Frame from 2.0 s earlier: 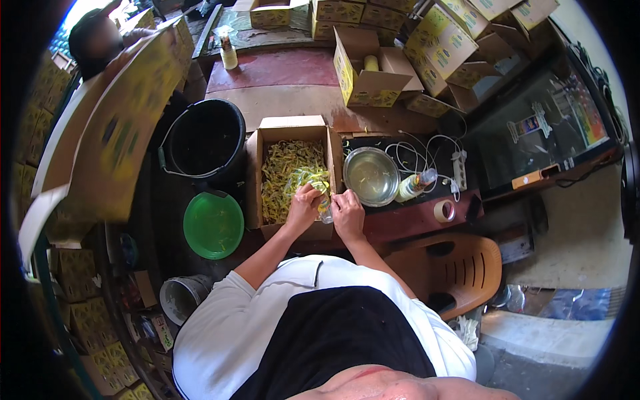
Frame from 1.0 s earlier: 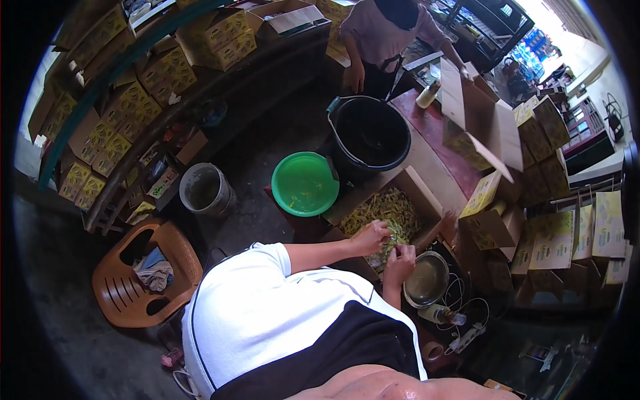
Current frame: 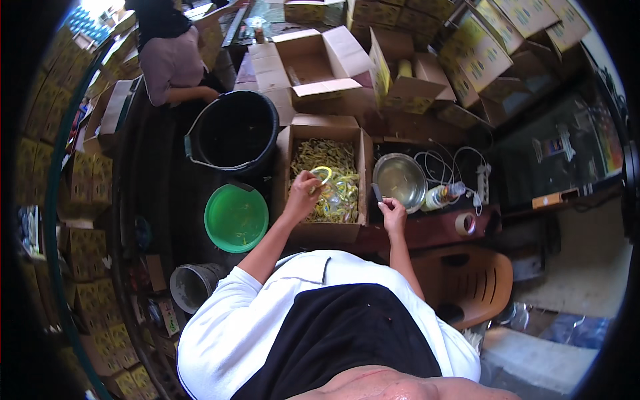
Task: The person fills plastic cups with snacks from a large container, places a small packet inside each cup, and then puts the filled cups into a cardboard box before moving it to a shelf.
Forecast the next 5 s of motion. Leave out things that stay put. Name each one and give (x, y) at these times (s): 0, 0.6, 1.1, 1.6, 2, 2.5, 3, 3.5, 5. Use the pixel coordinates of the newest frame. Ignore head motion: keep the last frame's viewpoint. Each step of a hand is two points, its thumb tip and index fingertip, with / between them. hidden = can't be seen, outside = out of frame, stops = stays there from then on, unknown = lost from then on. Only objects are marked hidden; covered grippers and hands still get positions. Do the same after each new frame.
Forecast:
clear plastic cup with yellow rim: (318, 180) (315, 173) (308, 164) (308, 164) (308, 164) (308, 164) (308, 164) (308, 164) hidden
small knife: (379, 196) (385, 222) (384, 218) hidden hidden hidden hidden hidden hidden
empty yellow lemon-print cardboard box: (310, 68) (310, 68) (317, 61) (331, 61) (332, 62) (319, 67) (319, 64) (349, 43) (348, 113)
left hand: (321, 190)/(320, 185) (325, 182)/(321, 173) (301, 92)/(302, 98) (294, 90)/(299, 88) (302, 89)/(297, 94) (291, 106)/(262, 106) (291, 94)/(287, 92) (300, 81)/(296, 77) (311, 161)/(301, 142)
right hand: (380, 204)/(382, 202) (384, 225)/(392, 218) (393, 221)/(396, 221) (377, 157)/(380, 154) (340, 96)/(356, 82) (350, 99)/(388, 98) (348, 95)/(352, 94) (393, 93)/(401, 83) (363, 71)/(388, 65)

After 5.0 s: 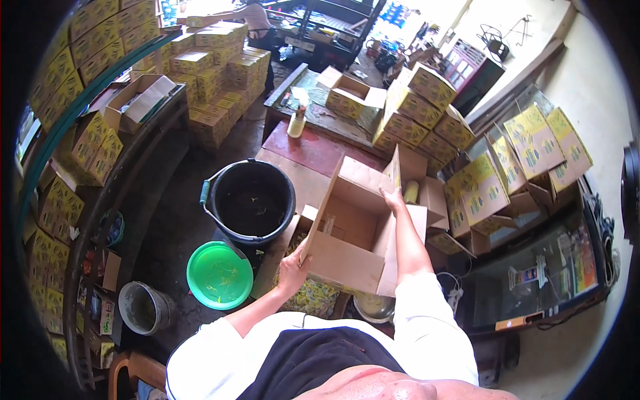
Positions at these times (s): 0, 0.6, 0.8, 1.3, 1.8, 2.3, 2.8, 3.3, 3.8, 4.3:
empty yellow lemon-print cardboard box: (355, 225) (350, 233) (361, 237) (366, 239) (355, 243) (333, 250) (106, 322) hidden hidden hidden
left hand: (310, 257)/(308, 238) (306, 261)/(306, 248) (312, 263)/(326, 240) (317, 280)/(333, 247) (331, 278)/(344, 253) (308, 315)/(325, 301) (167, 378)/(141, 371) unknown
right hand: (377, 186)/(399, 185) (391, 191)/(390, 197) (378, 225)/(378, 211) (423, 278)/(426, 269) (372, 286)/(378, 258) (376, 302)/(373, 293) (201, 356)/(172, 357) unknown

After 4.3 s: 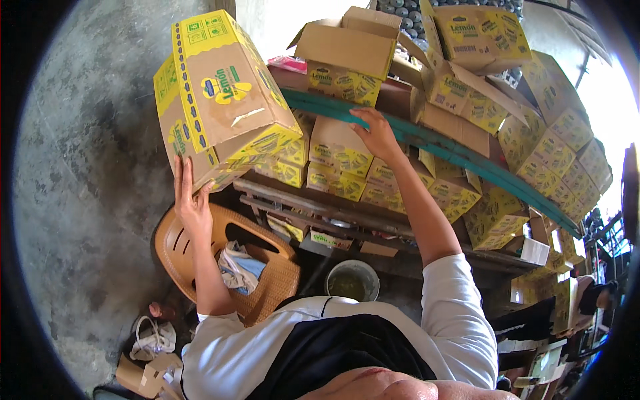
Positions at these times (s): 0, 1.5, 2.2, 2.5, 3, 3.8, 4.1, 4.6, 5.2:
empty yellow lemon-print cardboard box: (222, 100) (380, 14) hidden hidden hidden hidden hidden hidden hidden
left hand: (206, 182)/(188, 156) (357, 9)/outside (433, 356)/(438, 356) outside outside outside outside outside outside
right hand: (354, 127)/(352, 112) (382, 304)/(385, 297) (344, 399)/(351, 397) outside outside outside outside outside outside

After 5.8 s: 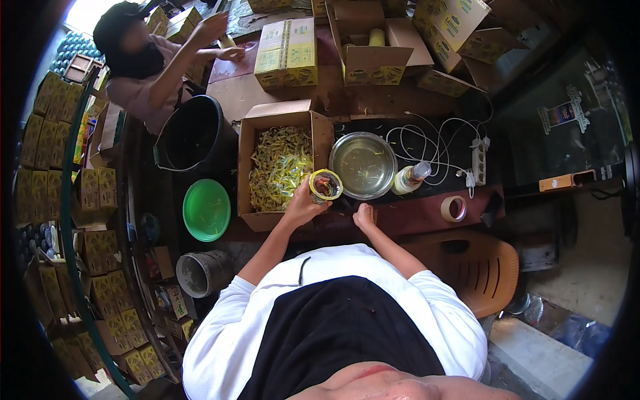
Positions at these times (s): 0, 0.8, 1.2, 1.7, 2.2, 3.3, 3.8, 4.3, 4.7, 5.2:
clear plastic cup with yellow rim: (324, 187) (321, 189) (324, 186) (325, 170) (328, 166) (306, 144) (316, 147) (314, 144) (317, 144) (332, 163)
small knife: (348, 205) (355, 185) (356, 191) (352, 175) (359, 186) (349, 179) (349, 174) (360, 171) (360, 171) (366, 167)
left hand: (330, 202)/(324, 180) (331, 199)/(329, 177) (337, 189)/(331, 174) (331, 178)/(321, 157) (322, 170)/(322, 154) (325, 172)/(328, 169) (335, 176)/(338, 174) (333, 168)/(331, 171) (332, 165)/(329, 170) (323, 157)/(319, 156)
right hand: (359, 213)/(360, 214) (360, 190)/(358, 183) (355, 192)/(352, 185) (358, 185)/(356, 177) (360, 187)/(355, 177) (352, 188)/(348, 177) (354, 179)/(350, 171) (360, 176)/(358, 170) (359, 174)/(357, 170) (364, 171)/(364, 165)

